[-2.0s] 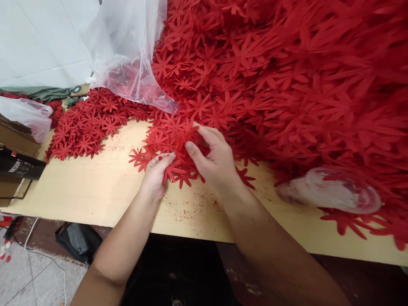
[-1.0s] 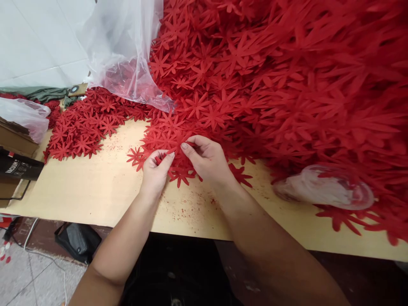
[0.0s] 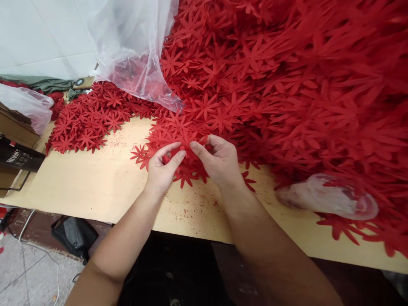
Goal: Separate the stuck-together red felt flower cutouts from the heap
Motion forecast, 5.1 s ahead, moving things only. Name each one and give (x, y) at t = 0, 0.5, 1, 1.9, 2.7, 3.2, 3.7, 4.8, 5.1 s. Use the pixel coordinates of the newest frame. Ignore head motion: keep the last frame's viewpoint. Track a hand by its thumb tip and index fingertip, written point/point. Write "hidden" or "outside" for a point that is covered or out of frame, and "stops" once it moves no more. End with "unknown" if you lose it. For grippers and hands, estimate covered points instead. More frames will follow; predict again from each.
left hand: (185, 150)/(180, 146) (183, 150)/(176, 156) (175, 135)/(174, 141) (186, 140)/(185, 137) (183, 142)/(177, 147) (172, 134)/(173, 146) (184, 139)/(182, 140) (185, 143)/(182, 144) (181, 144)/(178, 139)
right hand: (188, 143)/(199, 153) (190, 143)/(201, 157) (198, 134)/(196, 138) (191, 136)/(196, 137) (208, 130)/(205, 122) (181, 146)/(179, 144) (184, 139)/(183, 142) (187, 139)/(185, 141) (189, 139)/(187, 134)

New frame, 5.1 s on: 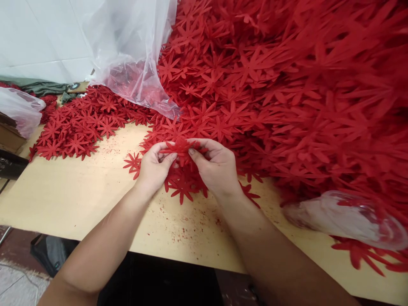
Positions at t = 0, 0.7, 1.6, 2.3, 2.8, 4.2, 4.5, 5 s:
stack of red felt flower cutouts: (182, 149) (160, 146) (175, 153) (179, 147) (183, 150) hidden hidden hidden
left hand: (177, 153)/(174, 148) (161, 147)/(160, 134) (158, 146)/(165, 142) (173, 153)/(176, 153) (190, 154)/(187, 153) (179, 164)/(179, 154) (172, 158)/(174, 152) (164, 154)/(172, 147)
right hand: (186, 149)/(184, 142) (212, 138)/(213, 130) (187, 147)/(196, 161) (180, 149)/(186, 156) (182, 152)/(200, 166) (133, 117)/(136, 115) (132, 115)/(135, 112) (120, 90)/(118, 92)

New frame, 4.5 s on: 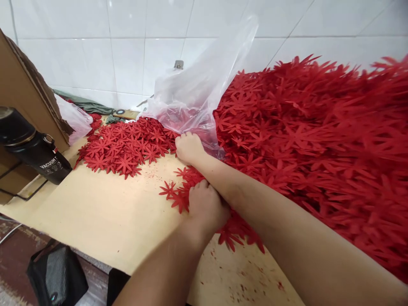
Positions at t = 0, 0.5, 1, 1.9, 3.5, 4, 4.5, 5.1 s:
stack of red felt flower cutouts: hidden (171, 136) (179, 122) hidden hidden hidden hidden hidden
left hand: (225, 197)/(223, 191) (218, 191)/(226, 186) (195, 170)/(203, 168) unknown
right hand: (179, 145)/(179, 142) (179, 123)/(173, 124) (185, 111)/(180, 109) (162, 170)/(157, 161) unknown

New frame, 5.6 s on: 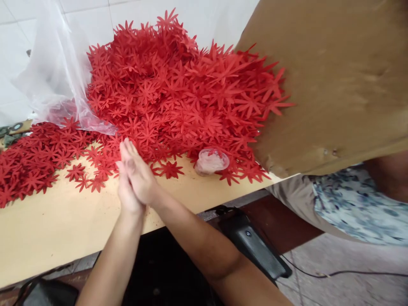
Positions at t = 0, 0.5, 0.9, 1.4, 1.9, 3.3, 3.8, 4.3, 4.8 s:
stack of red felt flower cutouts: hidden (141, 169) (137, 177) (143, 175) (145, 182) (144, 174) (134, 181) (126, 181) (133, 181)
left hand: (113, 158)/(125, 142) (131, 162)/(142, 148) (133, 167)/(135, 167) (136, 169)/(138, 168) (142, 171)/(140, 171) (145, 173)/(140, 173) (136, 172)/(134, 174) (130, 170)/(129, 178) (132, 173)/(133, 178)
right hand: (124, 163)/(118, 144) (140, 139)/(131, 133) (164, 146)/(158, 150) (201, 170)/(206, 168) (140, 196)/(138, 182) (145, 168)/(146, 173) (149, 156)/(155, 164) (146, 157)/(146, 151) (131, 173)/(130, 175)

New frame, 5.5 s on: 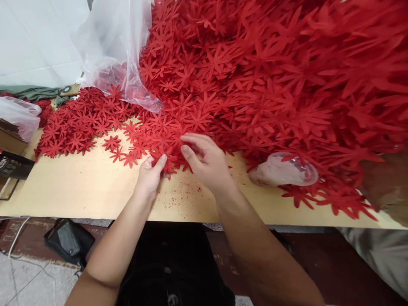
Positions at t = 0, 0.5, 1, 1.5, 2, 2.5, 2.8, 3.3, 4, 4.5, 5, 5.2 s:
stack of red felt flower cutouts: (166, 160) (175, 156) (173, 154) (167, 155) (160, 150) (164, 152) (165, 152) (162, 150) (157, 154) (163, 152) (138, 144) (150, 146)
left hand: (172, 153)/(167, 158) (178, 158)/(174, 162) (174, 157)/(169, 161) (169, 158)/(165, 158) (164, 157)/(161, 152) (168, 158)/(164, 152) (165, 156)/(160, 153) (168, 159)/(164, 155) (163, 157)/(160, 154) (167, 156)/(162, 152) (143, 148)/(141, 148) (154, 151)/(151, 148)
right hand: (179, 148)/(178, 140) (180, 143)/(178, 153) (173, 151)/(172, 151) (199, 130)/(201, 143) (178, 148)/(184, 144) (171, 149)/(174, 155) (177, 144)/(178, 151) (165, 152)/(164, 148) (181, 138)/(186, 139) (168, 155)/(172, 148) (183, 142)/(182, 140) (177, 143)/(175, 135)

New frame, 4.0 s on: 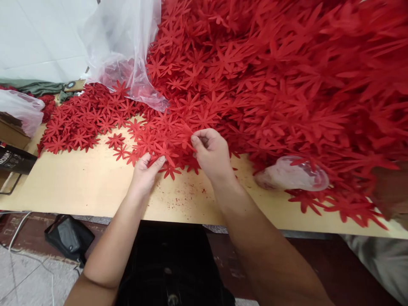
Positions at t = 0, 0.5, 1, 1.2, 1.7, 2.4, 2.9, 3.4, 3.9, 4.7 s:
stack of red felt flower cutouts: (163, 153) (169, 151) (144, 142) (156, 144) (170, 156) (162, 157) (172, 150) (149, 147) (157, 146) (168, 150)
left hand: (170, 156)/(166, 153) (174, 155)/(168, 151) (150, 146)/(147, 146) (161, 149)/(157, 147) (180, 161)/(175, 158) (174, 160)/(167, 153) (174, 155)/(167, 151) (160, 149)/(152, 154) (164, 158)/(159, 149) (165, 158)/(160, 155)
right hand: (188, 137)/(193, 139) (174, 154)/(179, 148) (190, 142)/(189, 139) (184, 143)/(182, 134) (171, 154)/(172, 152) (183, 146)/(191, 143) (173, 150)/(180, 145) (193, 138)/(199, 139) (172, 154)/(171, 140) (172, 146)/(179, 149)

